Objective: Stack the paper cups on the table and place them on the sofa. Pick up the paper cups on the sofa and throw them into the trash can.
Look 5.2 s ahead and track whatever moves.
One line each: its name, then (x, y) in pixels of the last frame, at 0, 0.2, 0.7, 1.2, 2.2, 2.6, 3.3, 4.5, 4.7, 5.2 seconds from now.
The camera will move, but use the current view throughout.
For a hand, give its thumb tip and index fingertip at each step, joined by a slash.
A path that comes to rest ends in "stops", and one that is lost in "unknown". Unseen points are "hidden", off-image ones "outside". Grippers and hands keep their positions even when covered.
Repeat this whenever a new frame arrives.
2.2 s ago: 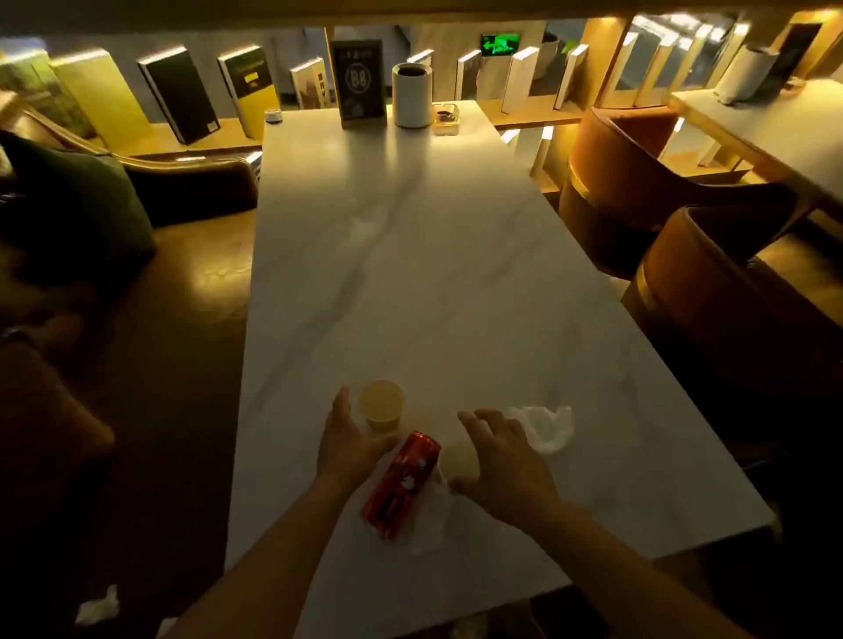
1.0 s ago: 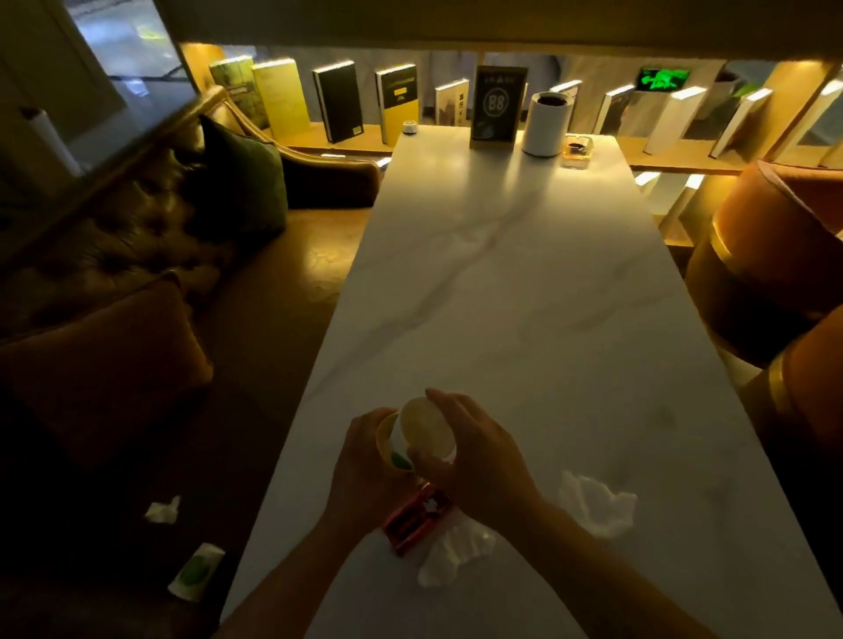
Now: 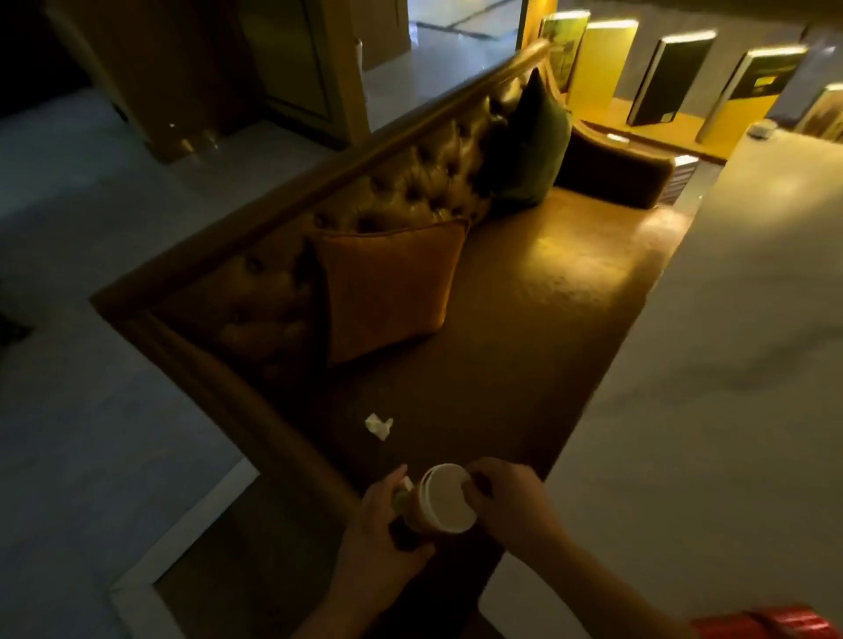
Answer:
yellow paper cup: (418, 507) (410, 455) (416, 431) (432, 432) hidden hidden hidden (543, 484) (615, 569) outside
pale paper cup: (447, 498) (434, 451) (435, 432) (448, 434) (454, 453) (460, 461) hidden hidden hidden hidden
white paper cup with green print: (402, 494) (402, 494) (407, 493) (403, 466) (438, 447) (450, 447) (469, 425) (578, 506) (645, 586) outside
left hand: (436, 546)/(408, 462) (393, 488)/(390, 445) (404, 511)/(400, 478) (408, 455)/(391, 437) (432, 396)/(425, 401) (460, 374)/(448, 389) (487, 461)/(470, 350) (538, 530)/(583, 471) (587, 578)/(628, 520) outside
right hand: (463, 480)/(461, 483) (453, 442)/(450, 443) (450, 424)/(450, 423) (463, 427)/(465, 426) (467, 440)/(466, 440) (472, 445)/(474, 443) (495, 427)/(493, 427) (612, 520)/(597, 526) (701, 628)/(683, 627) outside

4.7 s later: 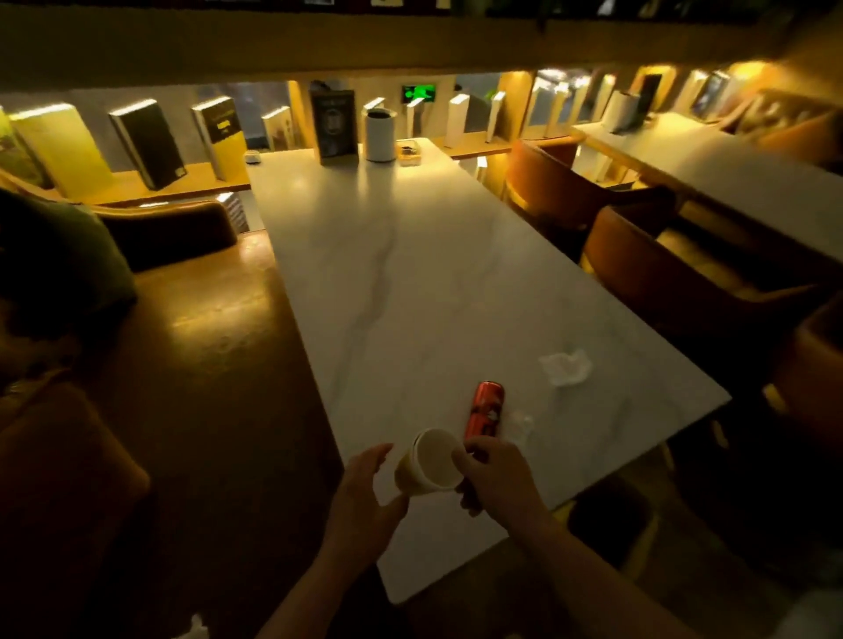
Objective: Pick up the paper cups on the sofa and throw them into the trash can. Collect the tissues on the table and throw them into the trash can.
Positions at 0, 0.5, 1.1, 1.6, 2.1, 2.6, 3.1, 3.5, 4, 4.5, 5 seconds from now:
yellow paper cup: (410, 474) (611, 454) (720, 483) hidden hidden hidden hidden hidden hidden hidden hidden
white paper cup with green print: (436, 460) (586, 452) (681, 486) (620, 524) (620, 524) (620, 524) (620, 524) (620, 524) hidden hidden hidden
crumpled white tissue: (566, 368) (566, 368) (566, 368) (566, 368) (566, 368) (564, 367) (553, 384) (560, 397) (531, 423) (421, 520) hidden
long crumpled white tissue: (519, 427) (519, 427) (519, 427) (519, 427) (519, 427) (519, 427) (519, 427) (523, 429) (514, 457) (451, 565) outside
left hand: (408, 496)/(393, 443) (575, 475)/(563, 425) (654, 459)/(632, 419) (622, 458)/(602, 427) (615, 464)/(595, 449) (601, 464)/(590, 447) (585, 459)/(580, 443) (539, 440)/(535, 420) (520, 446)/(526, 454) (407, 516)/(431, 517) (214, 635)/(206, 634)
right hand: (453, 449)/(450, 457) (655, 440)/(648, 450) (760, 475)/(756, 479) (700, 504)/(698, 509) (704, 440)/(706, 445) (598, 373)/(592, 360) (578, 381)/(573, 382) (579, 398)/(581, 402) (554, 424)/(557, 429) (458, 538)/(434, 538) (328, 514)/(320, 510)

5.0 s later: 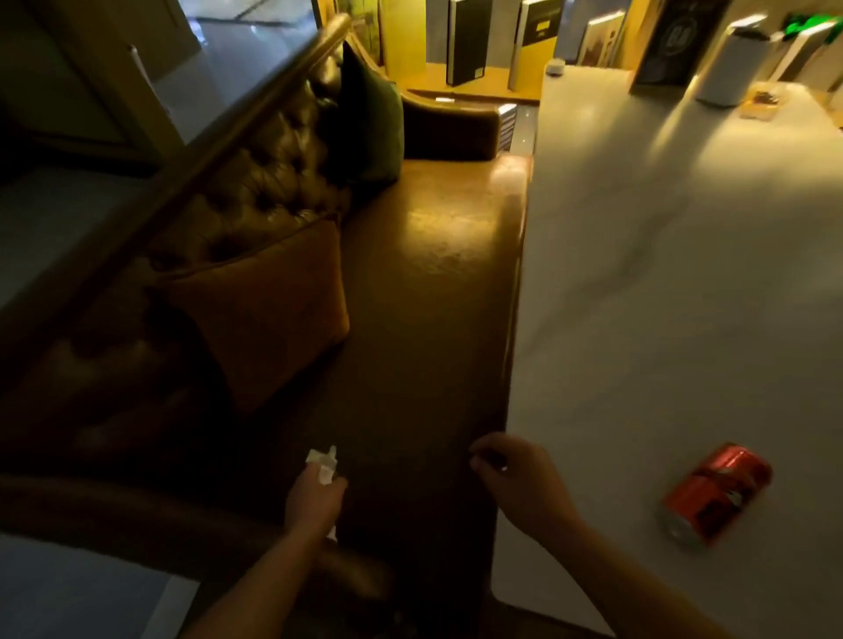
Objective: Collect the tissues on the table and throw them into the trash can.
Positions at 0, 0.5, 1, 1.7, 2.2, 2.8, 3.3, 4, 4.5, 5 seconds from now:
red soda can: (717, 494) (717, 494) (717, 494) (717, 494) (718, 489) outside outside outside outside outside
long crumpled white tissue: (332, 531) (347, 502) (358, 481) (502, 473) (580, 469) (773, 594) outside outside outside outside
small crumpled white tissue: (323, 461) (330, 454) (362, 444) (499, 412) hidden hidden hidden hidden hidden hidden
left hand: (340, 480)/(335, 473) (336, 461)/(327, 430) (370, 444)/(368, 444) (522, 413)/(533, 417) (609, 417)/(619, 426) (795, 551)/(838, 577) outside outside outside outside
right hand: (476, 463)/(469, 452) (499, 414)/(494, 400) (501, 410)/(494, 398) (693, 464)/(700, 446) (696, 484)/(763, 462) outside outside outside outside outside

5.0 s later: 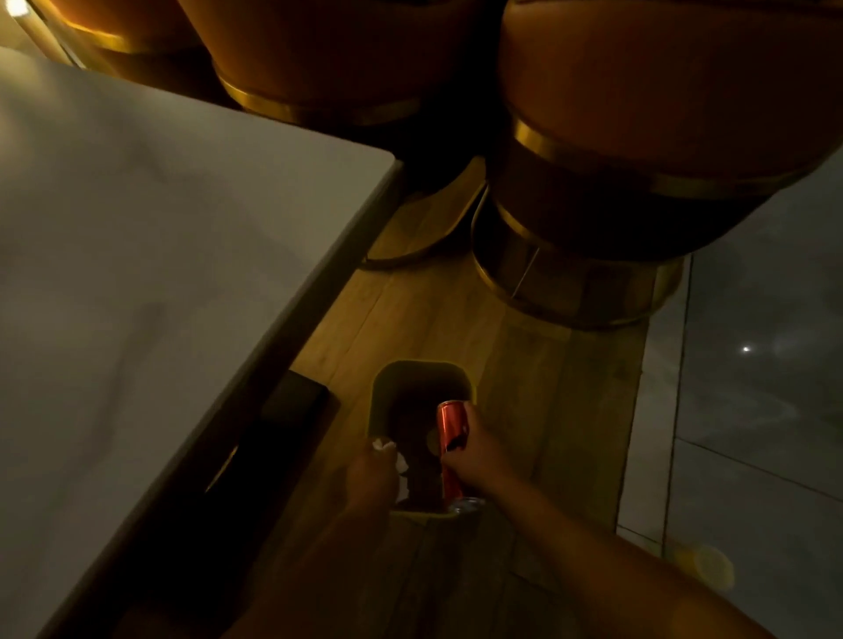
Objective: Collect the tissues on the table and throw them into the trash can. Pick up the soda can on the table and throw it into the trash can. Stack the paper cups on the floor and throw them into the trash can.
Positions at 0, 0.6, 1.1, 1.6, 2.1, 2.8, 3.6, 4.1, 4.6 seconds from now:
red soda can: (456, 455) (440, 442) (442, 467) hidden hidden hidden hidden hidden hidden
yellow paper cup: (702, 565) (702, 565) (702, 565) (702, 565) (702, 565) (702, 565) (702, 565) (712, 565) (729, 573)
left hand: (392, 446)/(398, 449) (396, 446)/(384, 431) (421, 447)/(408, 424) (493, 463)/(468, 408) (678, 485)/(639, 400) (795, 628)/(770, 543) (731, 623)/(731, 554) (716, 605)/(720, 539) (733, 602)/(743, 567)
right hand: (438, 457)/(465, 394) (436, 444)/(453, 409) (458, 445)/(469, 419) (525, 456)/(538, 423) (744, 482)/(750, 432) outside outside outside outside

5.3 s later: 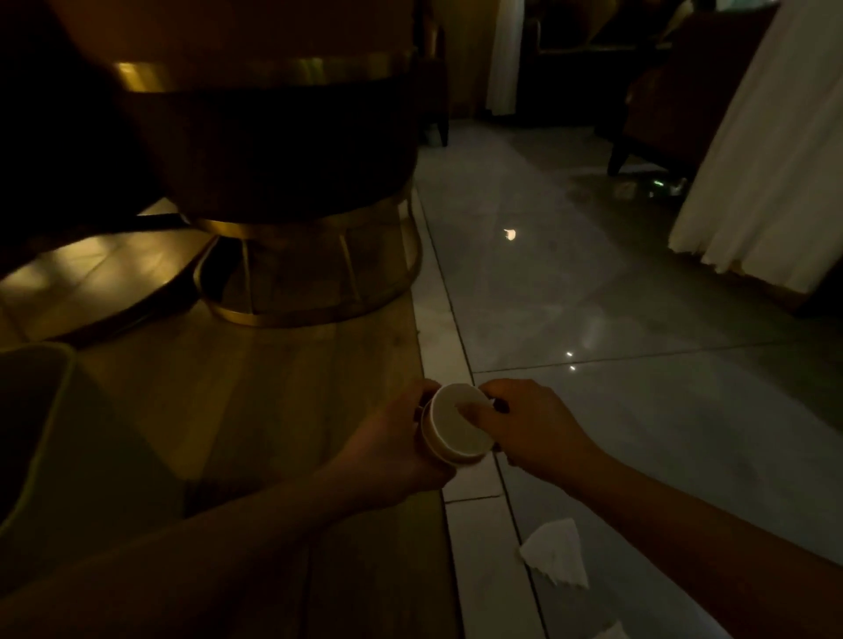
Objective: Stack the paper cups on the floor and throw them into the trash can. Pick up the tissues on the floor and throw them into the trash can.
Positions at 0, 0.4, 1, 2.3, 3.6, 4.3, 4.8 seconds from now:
yellow paper cup: (441, 441) (213, 451) outside hidden hidden hidden hidden
yellow paper cup: (460, 420) (153, 408) outside hidden hidden hidden hidden
flat white tissue: (556, 552) (556, 552) (556, 552) (556, 552) (575, 550) (487, 482) (421, 431)
twisted white tissue: (611, 631) hidden hidden hidden outside (572, 586) (500, 465)
left hand: (459, 466)/(450, 390) (177, 483)/(123, 383) outside (188, 402)/(179, 330) (568, 579)/(590, 533) (501, 485)/(500, 485) (418, 426)/(420, 422)
right hand: (462, 398)/(468, 415) (239, 361)/(221, 372) outside (271, 392)/(268, 374) outside/(575, 613) (582, 572)/(577, 568) (507, 469)/(509, 470)

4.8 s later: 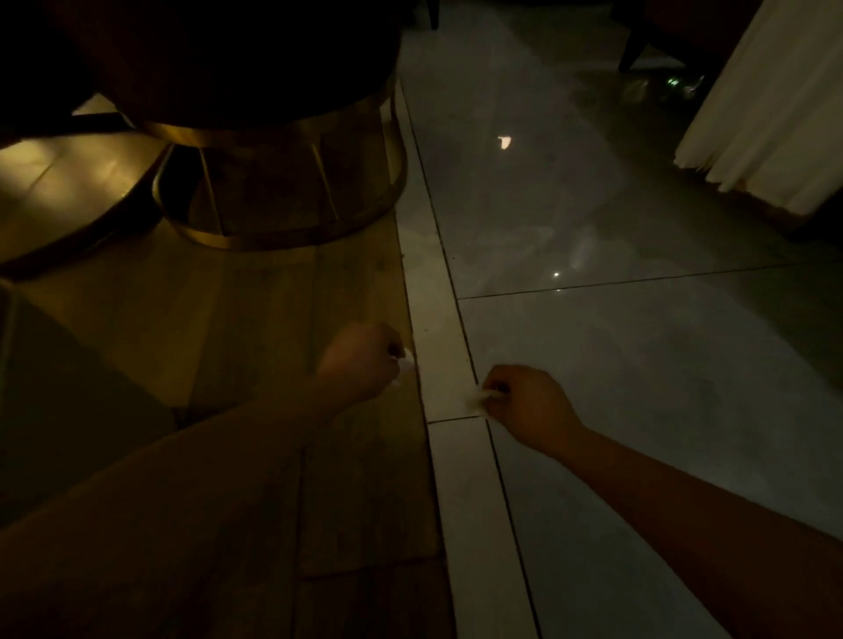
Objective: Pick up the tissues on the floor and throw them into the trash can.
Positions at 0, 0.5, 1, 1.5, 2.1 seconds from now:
flat white tissue: (403, 362) outside hidden hidden outside
twisted white tissue: (479, 398) (197, 300) outside outside outside
left hand: (399, 359)/(401, 355) outside unknown
right hand: (486, 399)/(488, 400) (209, 279)/(224, 287) outside outside outside

